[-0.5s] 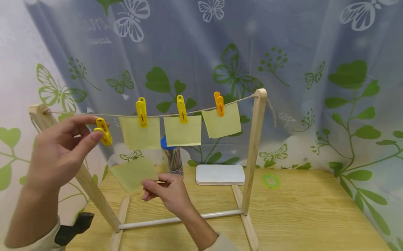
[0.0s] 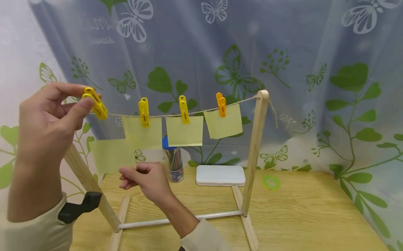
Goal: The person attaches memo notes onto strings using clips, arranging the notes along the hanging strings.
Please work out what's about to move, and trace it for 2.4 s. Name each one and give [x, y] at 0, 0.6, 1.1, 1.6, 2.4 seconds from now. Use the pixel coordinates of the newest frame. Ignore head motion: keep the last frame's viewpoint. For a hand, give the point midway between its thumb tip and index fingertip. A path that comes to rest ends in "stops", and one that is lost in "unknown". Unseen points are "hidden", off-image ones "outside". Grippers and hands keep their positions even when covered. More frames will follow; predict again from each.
yellow memo note: [113, 155] [99, 142] [100, 136] [100, 137] hidden
right hand: [126, 171] [112, 157] [110, 152] [110, 151] unknown

